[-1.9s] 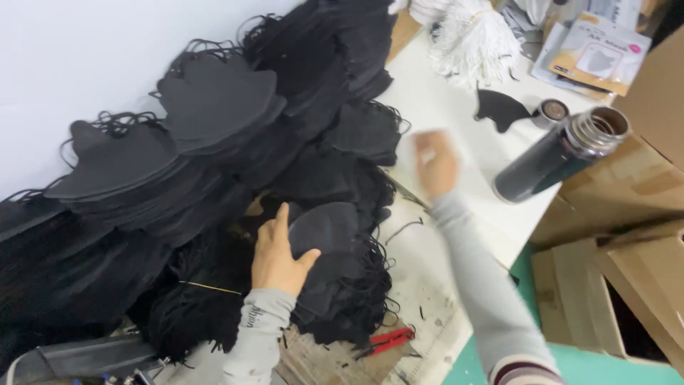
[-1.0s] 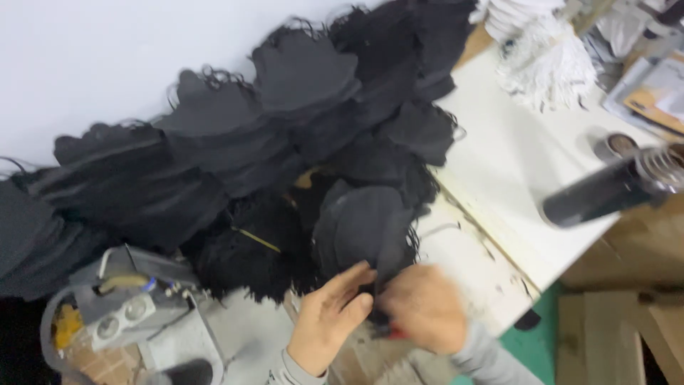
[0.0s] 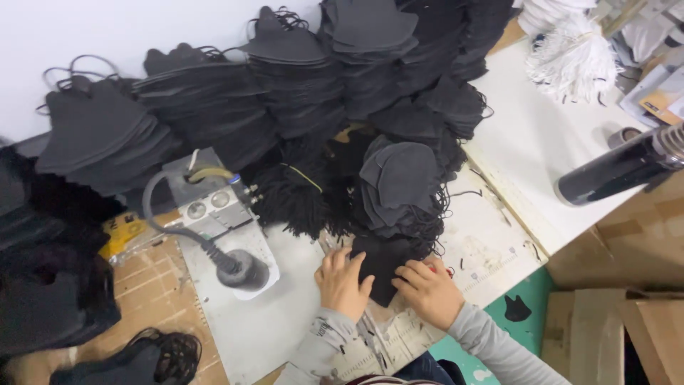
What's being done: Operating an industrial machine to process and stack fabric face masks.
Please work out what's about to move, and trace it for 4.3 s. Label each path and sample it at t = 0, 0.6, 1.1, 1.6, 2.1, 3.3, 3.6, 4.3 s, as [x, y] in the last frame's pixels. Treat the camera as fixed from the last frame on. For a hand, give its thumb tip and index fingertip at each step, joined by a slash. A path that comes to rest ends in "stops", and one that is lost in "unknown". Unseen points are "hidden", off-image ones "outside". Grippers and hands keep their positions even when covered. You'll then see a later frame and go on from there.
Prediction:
black fabric face mask: [383, 265] [365, 333] [319, 365] [324, 334] [304, 318] [252, 304] [248, 306] [237, 287]
black elastic ear loop: hidden hidden hidden hidden hidden [344, 297] [347, 298] [323, 280]
left hand: [371, 281]/[361, 254] [359, 331]/[350, 302] [306, 354]/[305, 345] [330, 354]/[307, 331] [307, 354]/[304, 341] [301, 309]/[281, 282] [300, 308]/[278, 282] [291, 292]/[267, 266]
right hand: [411, 295]/[396, 278] [390, 316]/[385, 309] [381, 357]/[373, 329] [351, 335]/[359, 320] [327, 214]/[316, 210] [312, 264]/[308, 256] [309, 266]/[304, 255] [334, 280]/[323, 278]

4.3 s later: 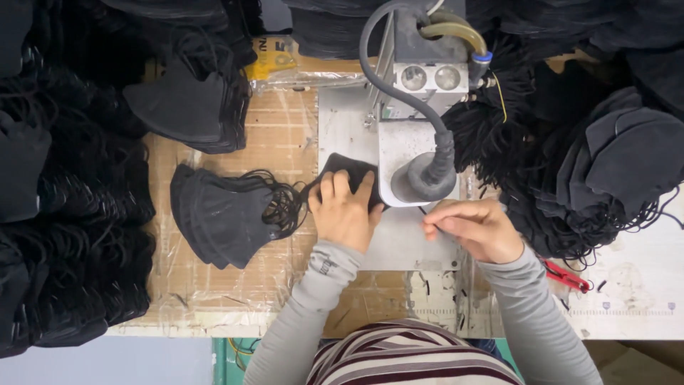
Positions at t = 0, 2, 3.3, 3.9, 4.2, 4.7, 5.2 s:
black fabric face mask: [351, 180] [224, 200] [221, 213] stops
black fabric face mask: [639, 163] [624, 145] [414, 217] [398, 226] [379, 229] [361, 203] [358, 203]
left hand: [381, 210]/[372, 173] [239, 223]/[219, 199] [385, 249]/[389, 238] [360, 257]/[371, 247] [376, 255]/[372, 226] [387, 229]/[375, 189] [386, 228]/[370, 188]
right hand: [439, 222]/[427, 214] [631, 194]/[643, 183] [413, 274]/[424, 248] [449, 238]/[445, 232] [467, 168]/[460, 151] [415, 192]/[419, 183] [405, 190]/[406, 177]

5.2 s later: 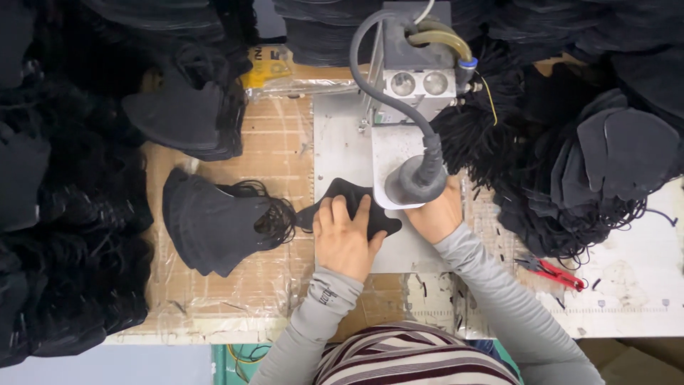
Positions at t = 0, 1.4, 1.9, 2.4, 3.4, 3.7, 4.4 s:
black fabric face mask: [355, 211] [343, 185] [346, 190] [341, 231] [218, 227] stops
black fabric face mask: [638, 155] [638, 155] [638, 155] [638, 155] [653, 132] [572, 164] [385, 240]
left hand: [383, 236]/[366, 196] [374, 208]/[353, 171] [369, 213]/[352, 176] [324, 238]/[324, 213] [218, 244]/[191, 231] [378, 281]/[378, 258] [374, 271]/[373, 246]
right hand: [402, 197]/[402, 184] [414, 199]/[410, 185] [418, 204]/[419, 189] [426, 254]/[419, 230] [607, 148]/[621, 148] unknown

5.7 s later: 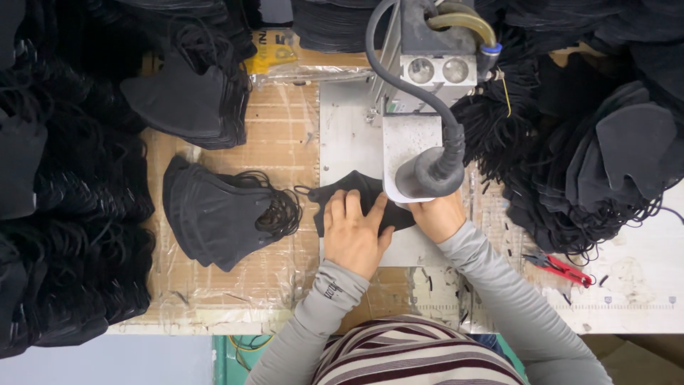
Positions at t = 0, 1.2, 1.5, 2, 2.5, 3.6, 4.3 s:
black fabric face mask: [361, 203] [346, 175] [346, 173] [343, 172] [336, 202] [218, 215] [218, 215]
black fabric face mask: [639, 144] [639, 144] [639, 144] [639, 144] [639, 144] hidden [415, 228]
left hand: [390, 229]/[383, 193] [381, 202]/[372, 166] [379, 201]/[371, 163] [378, 200]/[367, 161] [309, 209]/[307, 178] [249, 234]/[235, 218] [376, 270]/[382, 257]
right hand: [407, 195]/[408, 181] [407, 194]/[410, 177] [404, 191]/[411, 177] [409, 189]/[416, 179] [636, 200]/[635, 197] unknown

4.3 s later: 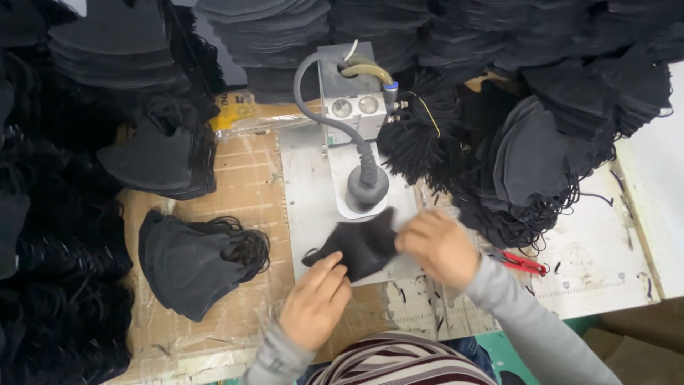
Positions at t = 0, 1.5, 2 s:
black fabric face mask: [361, 246] [311, 227] [307, 213]
left hand: [341, 293]/[344, 279] [351, 251]/[333, 216] [348, 238]/[327, 204]
right hand: [414, 251]/[407, 241] [369, 219]/[367, 204] [402, 242]/[391, 236]

